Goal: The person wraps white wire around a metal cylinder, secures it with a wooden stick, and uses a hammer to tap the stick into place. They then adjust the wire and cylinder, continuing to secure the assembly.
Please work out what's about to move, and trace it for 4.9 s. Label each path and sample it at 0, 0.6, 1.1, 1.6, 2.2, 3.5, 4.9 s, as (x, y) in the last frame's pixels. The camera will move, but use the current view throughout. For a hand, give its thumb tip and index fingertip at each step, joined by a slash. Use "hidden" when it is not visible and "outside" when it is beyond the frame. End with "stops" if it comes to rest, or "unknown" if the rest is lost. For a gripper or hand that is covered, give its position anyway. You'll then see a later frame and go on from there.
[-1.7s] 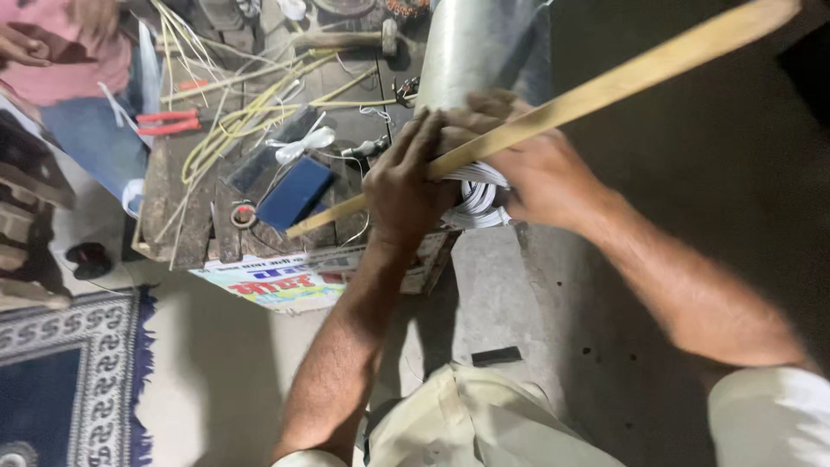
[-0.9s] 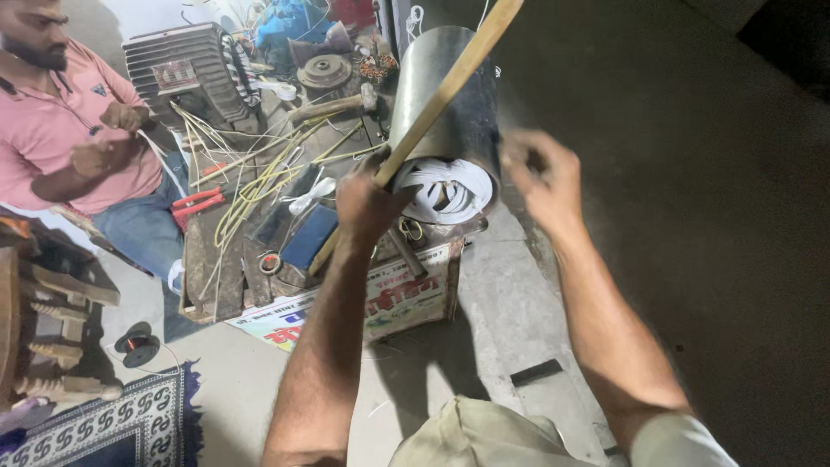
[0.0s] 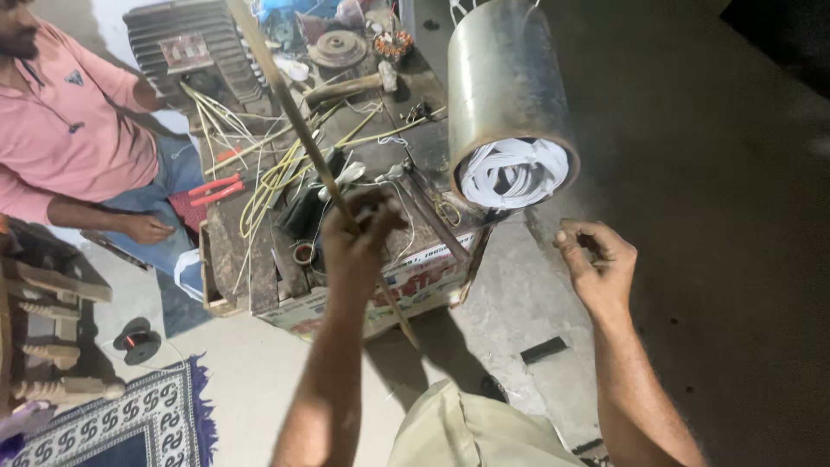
long wooden stick: (331, 185) (497, 134) (524, 131) (499, 134) (532, 158) (521, 142) (321, 353)
metal cylinder with white windings: (508, 101) (508, 88) (509, 89) (512, 94) (512, 82) (515, 80) (510, 92)
left hand: (394, 207)/(390, 192) (501, 174)/(462, 124) (509, 151)/(482, 115) (496, 183)/(483, 121) (519, 166)/(517, 101) (518, 176)/(510, 103) (379, 399)/(372, 407)
right hand: (561, 236)/(565, 228) (491, 217)/(498, 212) (498, 213)/(505, 214) (495, 241)/(510, 238) (546, 171)/(583, 128) (552, 179)/(573, 121) (589, 103)/(611, 73)

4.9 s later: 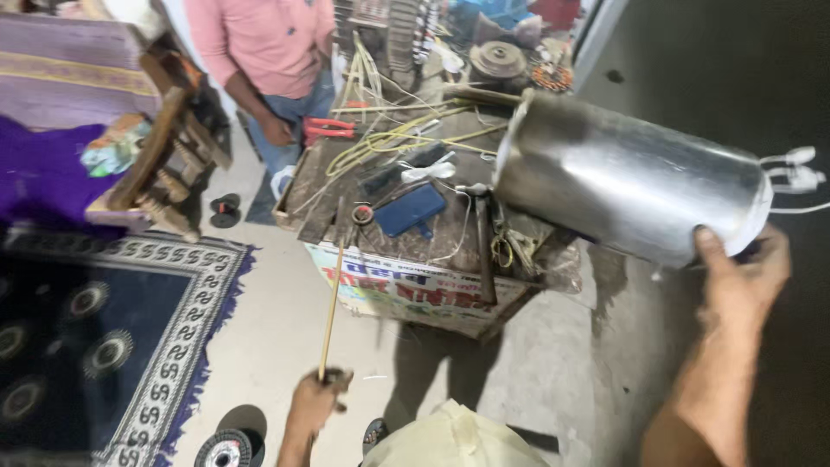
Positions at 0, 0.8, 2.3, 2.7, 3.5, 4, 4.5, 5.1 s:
long wooden stick: (332, 305) (353, 320) (483, 175) (465, 132) (464, 141) stops
metal cylinder with white windings: (629, 179) (616, 182) (599, 187) stops
white wire lead: hidden hidden hidden hidden (481, 243) (473, 266) (473, 290) (404, 286)
left hand: (351, 371)/(344, 374) (344, 385)/(344, 382) (382, 303)/(389, 289) (348, 286)/(363, 282) (464, 246)/(477, 244) (472, 271)/(479, 270) (442, 312)/(450, 286) (293, 360)/(305, 358)
right hand: (701, 232)/(745, 215) (485, 267)/(513, 246) (461, 244)/(485, 227) (441, 212)/(456, 198) (464, 279)/(489, 263) (484, 301)/(494, 292) (510, 269)/(509, 268) (514, 267)/(517, 264)

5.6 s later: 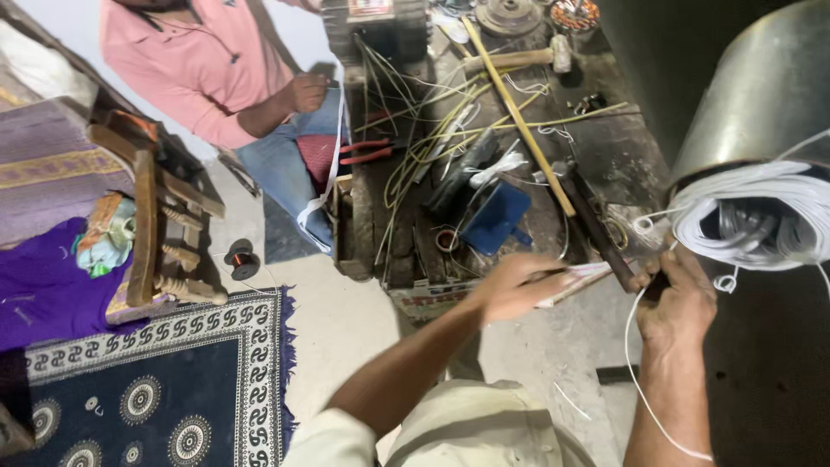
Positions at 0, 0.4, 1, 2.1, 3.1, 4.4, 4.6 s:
white wire lead: (630, 340) (636, 362) (604, 318) (689, 347) stops
left hand: (564, 283)/(569, 272) (667, 246)/(662, 241) (648, 238)/(652, 243) (714, 276)/(712, 272) (707, 310)/(707, 285) (814, 278)/(821, 277) outside
right hand: (668, 257)/(667, 236) (650, 289)/(642, 279) (622, 459)/(608, 439) (697, 300)/(698, 290) (797, 338)/outside (818, 310)/outside outside

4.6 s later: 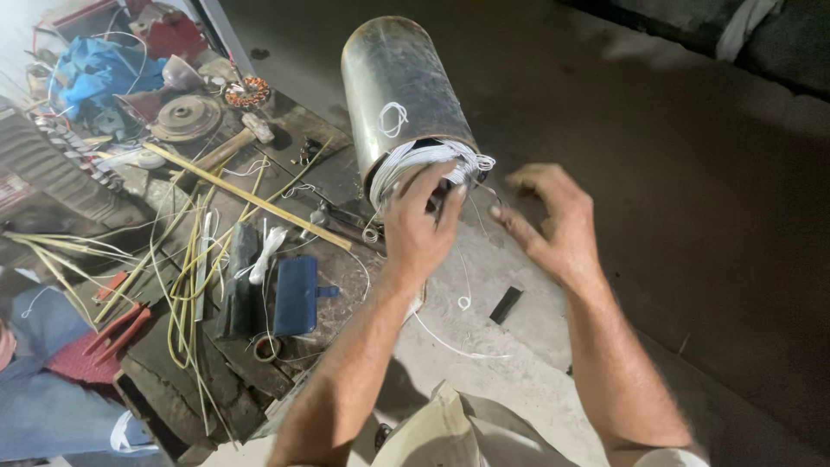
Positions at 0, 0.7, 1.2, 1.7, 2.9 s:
white wire lead: (421, 322) (421, 322) (421, 322) (421, 322) (400, 288)
left hand: (460, 191)/(453, 166) (457, 173)/(467, 116) (389, 161)/(381, 130) (393, 160)/(394, 146) (386, 276)/(388, 255)
right hand: (496, 214)/(514, 184) (500, 155)/(492, 140) (426, 146)/(416, 90) (433, 154)/(426, 139) (414, 325)/(415, 308)

